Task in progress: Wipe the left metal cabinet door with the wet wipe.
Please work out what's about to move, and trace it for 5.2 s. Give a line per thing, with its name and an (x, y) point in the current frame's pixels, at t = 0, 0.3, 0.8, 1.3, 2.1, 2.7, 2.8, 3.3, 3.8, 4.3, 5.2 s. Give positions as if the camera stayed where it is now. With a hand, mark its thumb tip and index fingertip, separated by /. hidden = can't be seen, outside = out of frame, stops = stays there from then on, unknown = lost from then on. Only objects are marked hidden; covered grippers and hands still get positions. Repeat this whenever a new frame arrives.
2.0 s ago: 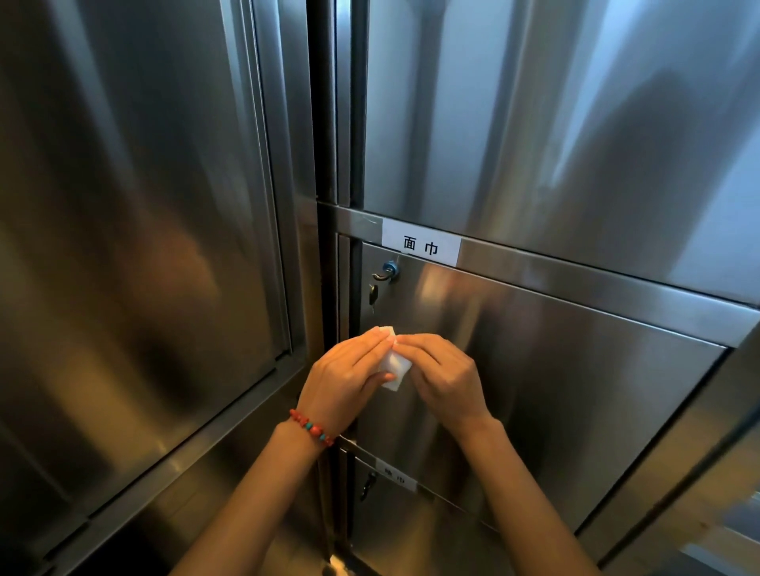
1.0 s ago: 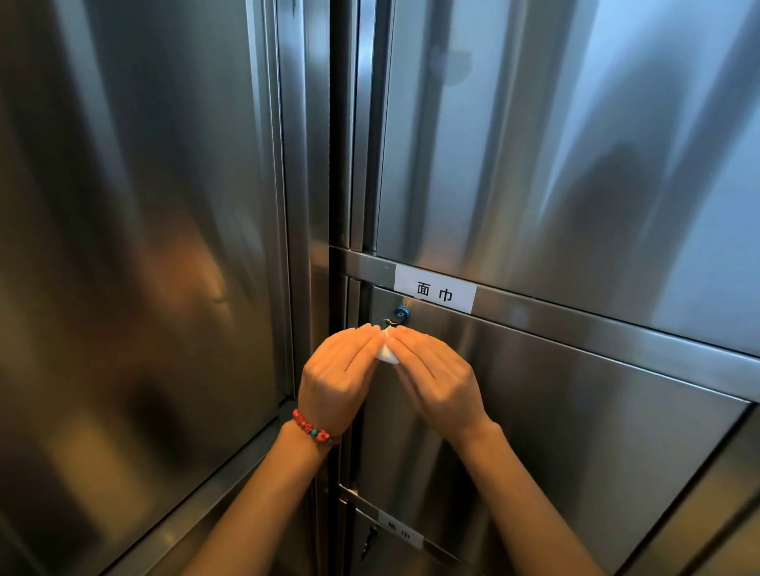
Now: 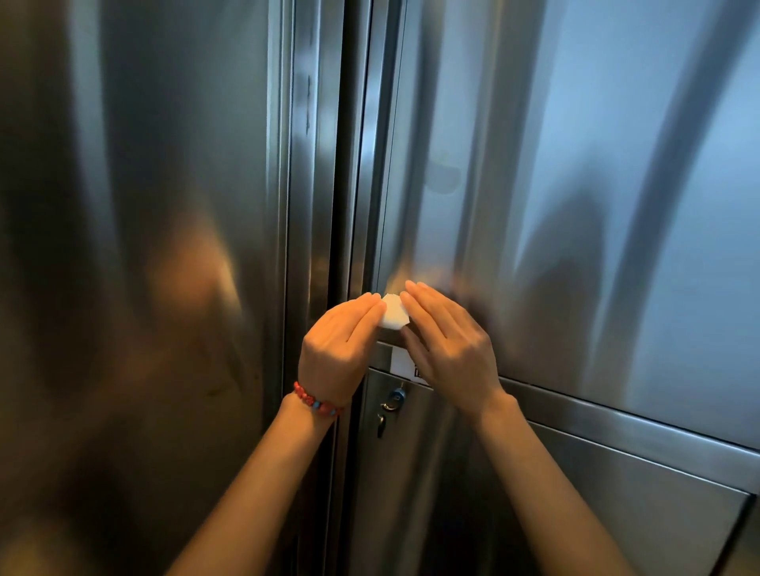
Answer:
white wet wipe: (393, 312) (388, 264) (380, 214) (384, 160) (376, 132) (375, 126) (374, 126) (372, 124) (372, 117) (373, 114) (371, 131)
left hand: (384, 319)/(379, 300) (371, 270)/(373, 253) (365, 226)/(368, 207) (374, 175)/(374, 155) (378, 142)/(384, 130) (376, 166)/(375, 128) (377, 169)/(375, 130) (372, 166)/(375, 127) (369, 162)/(373, 123) (365, 156)/(374, 119) (364, 173)/(373, 134)
right hand: (405, 319)/(409, 290) (405, 270)/(408, 239) (420, 233)/(424, 186) (418, 219)/(426, 172) (423, 180)/(437, 136) stops

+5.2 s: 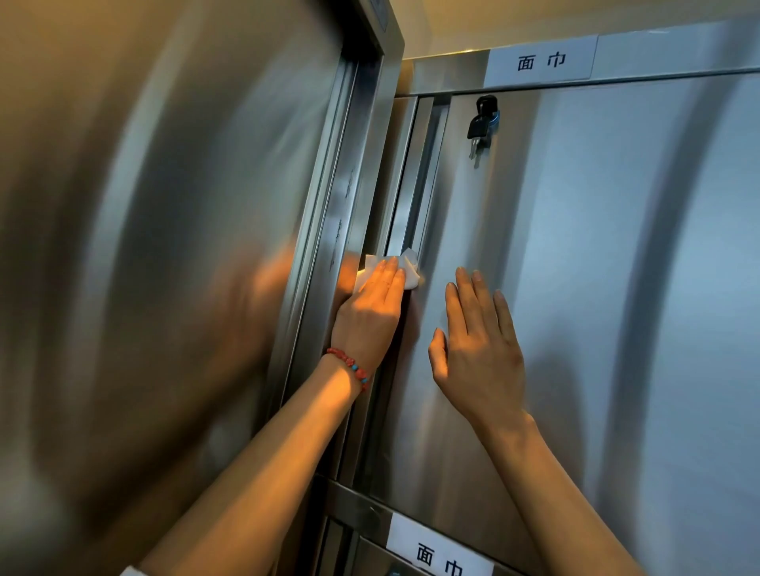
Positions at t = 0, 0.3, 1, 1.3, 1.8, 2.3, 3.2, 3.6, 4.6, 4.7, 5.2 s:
white wet wipe: (391, 270) (391, 268) (389, 271) (393, 251) (397, 237) (395, 244) (397, 232) (399, 220) (407, 189) (407, 186) (405, 195)
left hand: (379, 306)/(394, 273) (382, 307)/(393, 273) (383, 306)/(395, 274) (382, 288)/(397, 255) (385, 276)/(400, 242) (387, 282)/(399, 246) (402, 260)/(412, 243) (391, 266)/(408, 228) (403, 207)/(418, 168) (404, 203)/(420, 161) (399, 216)/(413, 178)

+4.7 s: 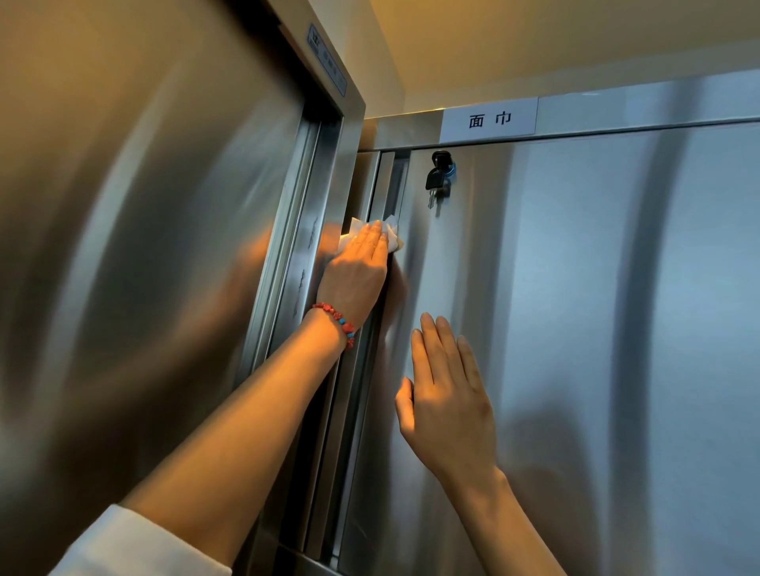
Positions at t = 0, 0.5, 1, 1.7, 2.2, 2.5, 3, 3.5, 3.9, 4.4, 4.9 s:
white wet wipe: (372, 234) (370, 243) (373, 229) (369, 249) (369, 251) (370, 246) (368, 249) (376, 220) (379, 198) stops
left hand: (370, 250)/(382, 211) (365, 263)/(377, 227) (372, 241)/(384, 203) (368, 263)/(379, 225) (368, 267)/(379, 229) (369, 264)/(378, 226) (369, 265)/(379, 228) (371, 233)/(386, 196) (374, 214)/(391, 176) stops

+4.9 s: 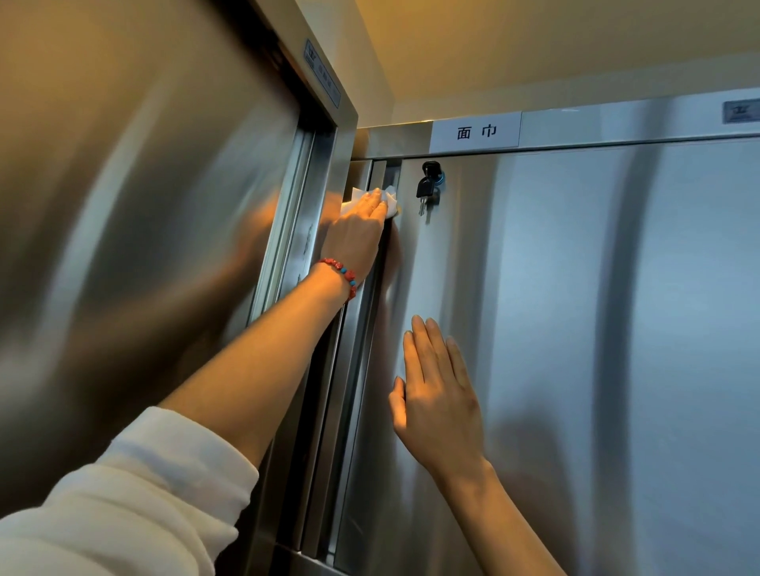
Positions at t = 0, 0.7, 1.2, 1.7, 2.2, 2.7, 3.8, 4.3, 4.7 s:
white wet wipe: (372, 202) (373, 193) (373, 190) (368, 229) (360, 268) (351, 310) (338, 391) (338, 390) (336, 397)
left hand: (367, 218)/(383, 183) (368, 209)/(384, 176) (367, 205)/(385, 174) (366, 243)/(377, 208) (358, 285)/(369, 250) (348, 334)/(359, 299) (330, 416)/(346, 386) stops

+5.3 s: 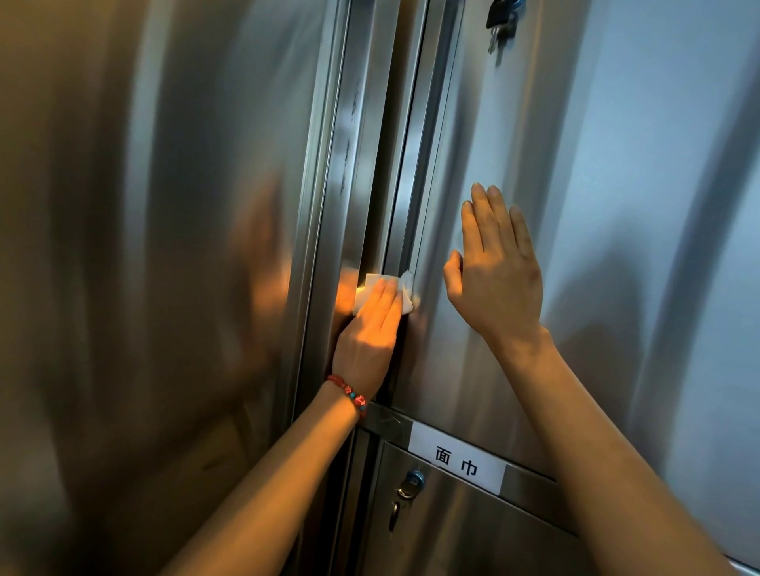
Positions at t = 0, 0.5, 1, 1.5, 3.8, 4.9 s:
white wet wipe: (386, 292) (386, 293) (391, 260) (393, 259) (369, 390) (358, 436)
left hand: (383, 311)/(396, 290) (380, 310)/(393, 289) (392, 272)/(403, 254) (393, 277)/(404, 255) (361, 427)/(377, 398) (356, 467)/(362, 436)
right hand: (460, 247)/(475, 200) (461, 247)/(476, 200) (461, 248)/(476, 201) (461, 247)/(476, 200) (459, 254)/(470, 209) (412, 430)/(415, 379)

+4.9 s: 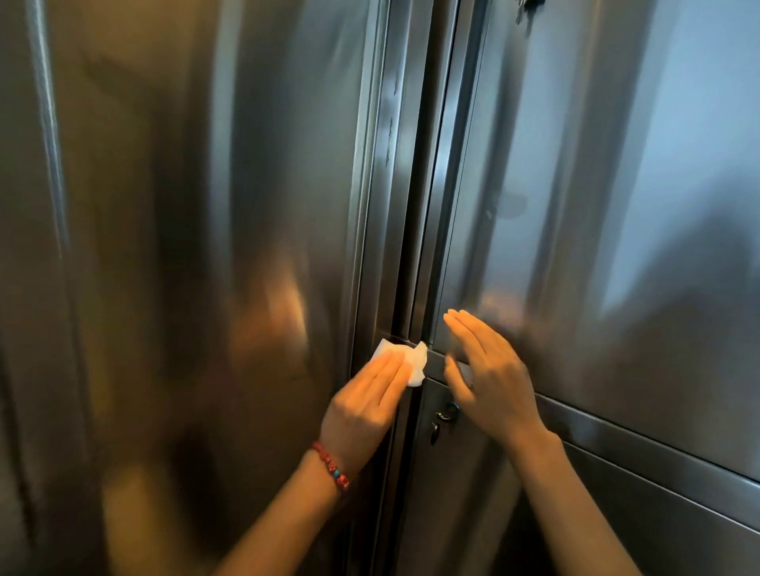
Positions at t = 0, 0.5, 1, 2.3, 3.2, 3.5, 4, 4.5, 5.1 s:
white wet wipe: (401, 361) (372, 400) (256, 467) hidden hidden hidden hidden hidden hidden
left hand: (400, 384)/(405, 361) (375, 429)/(379, 397) (261, 538)/(267, 473) unknown
right hand: (446, 360)/(448, 319) (421, 412)/(417, 366) (327, 494)/(320, 434) unknown

